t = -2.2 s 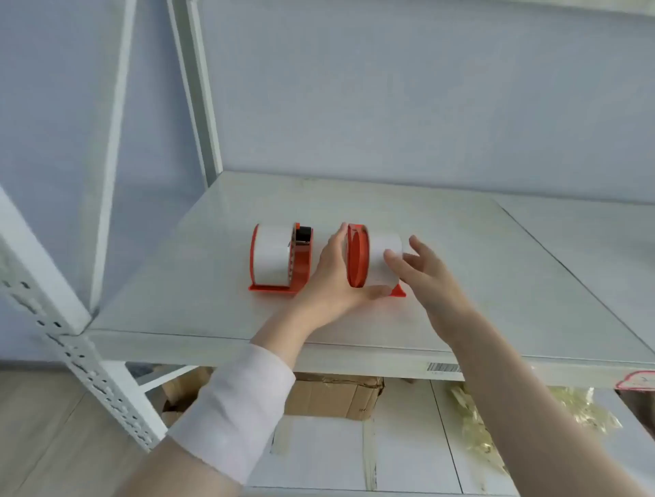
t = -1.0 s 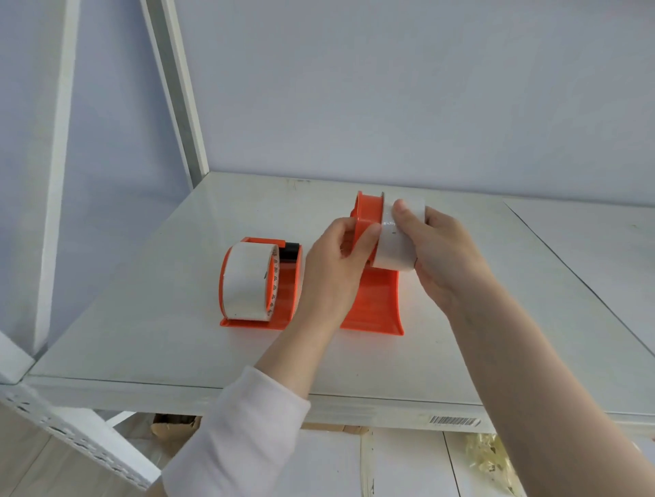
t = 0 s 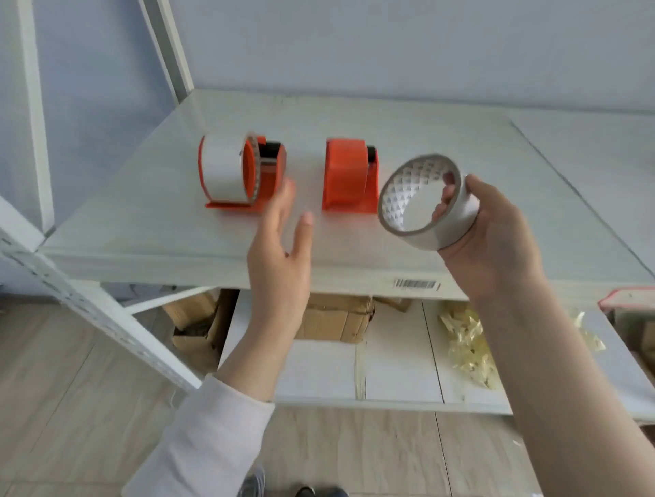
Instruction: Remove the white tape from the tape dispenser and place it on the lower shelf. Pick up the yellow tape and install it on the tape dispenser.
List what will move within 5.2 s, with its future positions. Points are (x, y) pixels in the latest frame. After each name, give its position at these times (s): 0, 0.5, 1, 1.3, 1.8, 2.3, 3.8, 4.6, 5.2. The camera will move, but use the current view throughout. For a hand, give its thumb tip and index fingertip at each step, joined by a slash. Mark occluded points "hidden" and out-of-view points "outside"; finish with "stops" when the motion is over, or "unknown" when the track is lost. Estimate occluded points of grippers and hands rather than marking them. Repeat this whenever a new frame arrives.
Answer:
white tape roll: (428, 202) (392, 445) outside outside outside outside outside outside outside
left hand: (308, 212)/(289, 178) (350, 441)/(381, 426) outside outside outside outside outside outside outside
right hand: (462, 179)/(444, 175) (430, 416)/(406, 433) outside outside outside outside outside outside outside

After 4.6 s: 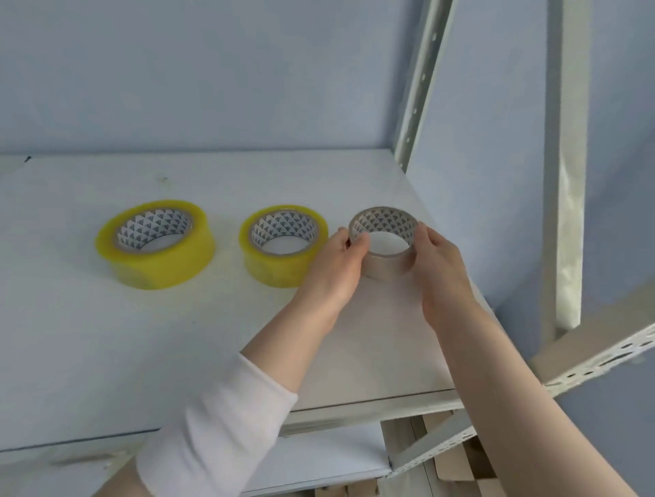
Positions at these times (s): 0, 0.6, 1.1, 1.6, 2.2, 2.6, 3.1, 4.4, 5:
yellow tape roll: (283, 245) (283, 245) (285, 248) (213, 432) hidden hidden hidden hidden hidden
left hand: (374, 229)/(371, 249) (238, 212)/(230, 198) (234, 244)/(254, 242) outside/(110, 475) unknown
right hand: (418, 224)/(396, 242) (340, 225)/(337, 221) (316, 235)/(319, 235) (269, 422)/(255, 374) unknown

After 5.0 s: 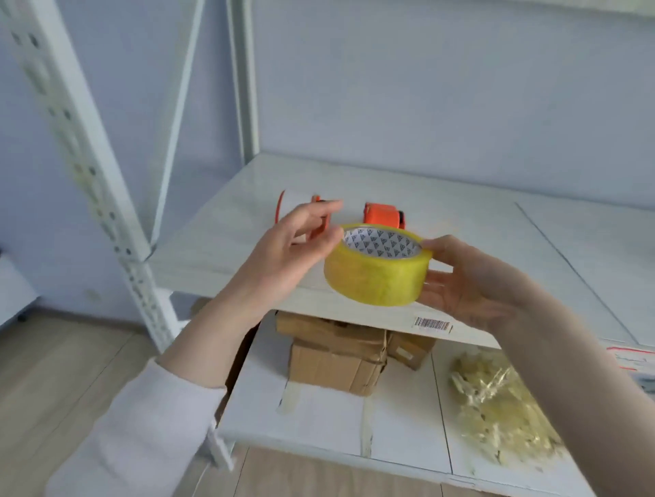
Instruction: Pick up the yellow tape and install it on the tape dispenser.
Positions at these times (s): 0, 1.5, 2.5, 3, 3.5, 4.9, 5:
yellow tape roll: (377, 263) (435, 184) (433, 176) (439, 162) (439, 167) (449, 210) (442, 219)
left hand: (349, 223)/(349, 202) (426, 163)/(425, 153) (420, 150)/(423, 141) (415, 127)/(423, 120) (432, 124)/(437, 121) (372, 210)/(362, 198) (375, 216)/(376, 217)
right hand: (411, 249)/(401, 248) (452, 154)/(424, 167) (465, 139)/(428, 146) (482, 139)/(448, 140) (471, 142)/(441, 139) (474, 177)/(459, 182) (466, 189)/(455, 188)

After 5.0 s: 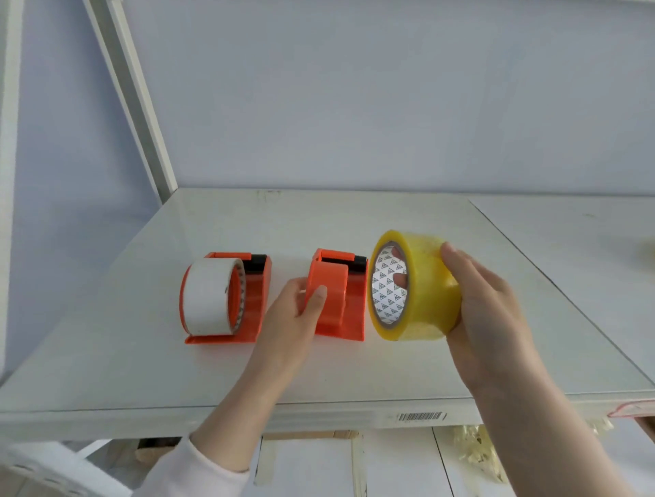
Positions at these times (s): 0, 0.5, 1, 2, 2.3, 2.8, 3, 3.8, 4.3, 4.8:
orange tape dispenser: (338, 293) (353, 302) (360, 294) (338, 299) (347, 298) (349, 292) stops
yellow tape roll: (413, 286) (384, 288) (355, 293) (356, 296) (357, 300) (355, 300) (361, 305) stops
left hand: (324, 283)/(326, 278) (342, 261)/(362, 265) (353, 270)/(375, 264) (350, 278)/(370, 274) (351, 283)/(368, 279) (352, 271)/(373, 292) (366, 286)/(377, 292) (362, 279)/(386, 298) (368, 273)/(383, 299) (363, 285)/(380, 301)
right hand: (439, 244)/(423, 239) (399, 251)/(390, 243) (360, 264)/(361, 247) (366, 259)/(376, 266) (371, 181)/(371, 192) (332, 236)/(333, 224) (342, 204)/(353, 195) (346, 230)/(352, 250) (343, 212)/(343, 218) (337, 213)/(341, 221)

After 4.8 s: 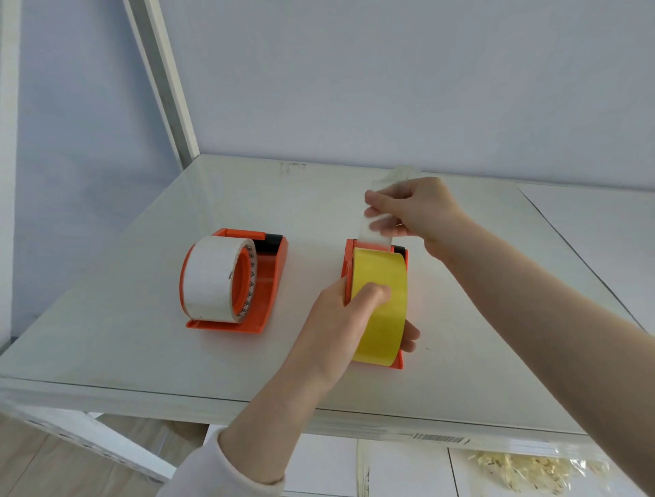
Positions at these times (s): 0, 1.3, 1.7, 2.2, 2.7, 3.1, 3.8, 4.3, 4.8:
orange tape dispenser: (372, 303) (375, 305) (376, 305) (377, 299) (381, 289) stops
yellow tape roll: (378, 306) (374, 310) (368, 312) (369, 310) (373, 301) (377, 297) (373, 294) stops
left hand: (388, 284)/(406, 304) (387, 270)/(386, 282) (375, 282)/(384, 288) (383, 304)/(387, 286) (386, 299)/(384, 275) (390, 290)/(392, 271) (390, 277)/(391, 263) (391, 273)/(391, 266) (382, 272)/(393, 280)
right hand: (365, 194)/(368, 204) (419, 250)/(417, 271) (396, 229)/(401, 241) (388, 228)/(392, 234) (397, 218)/(407, 227) (414, 203)/(402, 217) (397, 234)/(403, 228) (393, 225)/(399, 224) (403, 227)/(397, 234)

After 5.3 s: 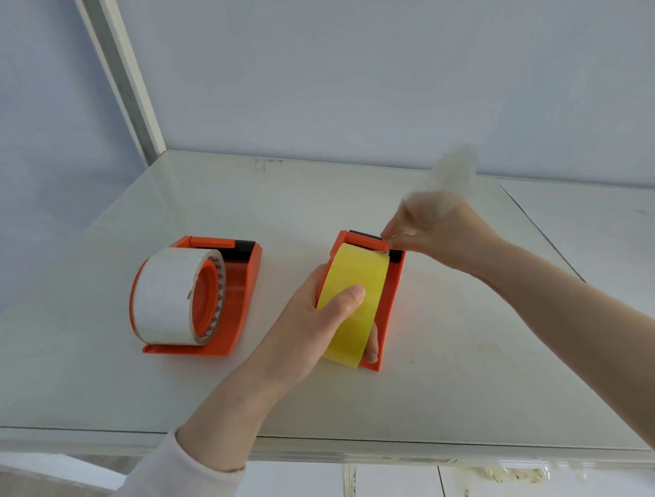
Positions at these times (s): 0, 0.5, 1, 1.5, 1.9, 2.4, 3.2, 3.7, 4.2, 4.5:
orange tape dispenser: (361, 299) (366, 298) (366, 299) (372, 281) (384, 215) (388, 218) (406, 219) (423, 204) (441, 200) (389, 162)
yellow tape roll: (352, 304) (354, 307) (348, 312) (339, 296) (325, 212) (326, 206) (341, 208) (348, 195) (367, 188) (347, 138)
left hand: (363, 286)/(375, 291) (366, 297)/(374, 283) (365, 303)/(371, 281) (348, 282)/(359, 287) (311, 150)/(343, 241) (322, 135)/(361, 236) (350, 128)/(373, 237) (341, 123)/(370, 230) (392, 100)/(388, 239) (388, 39)/(381, 151)
right hand: (380, 240)/(385, 236) (377, 234)/(372, 225) (396, 185)/(396, 177) (418, 180)/(413, 186) (441, 187)/(437, 167) (484, 174)/(447, 198) (478, 221)/(518, 157) (445, 159)/(451, 154) (447, 127)/(441, 123) (389, 243)/(387, 221)

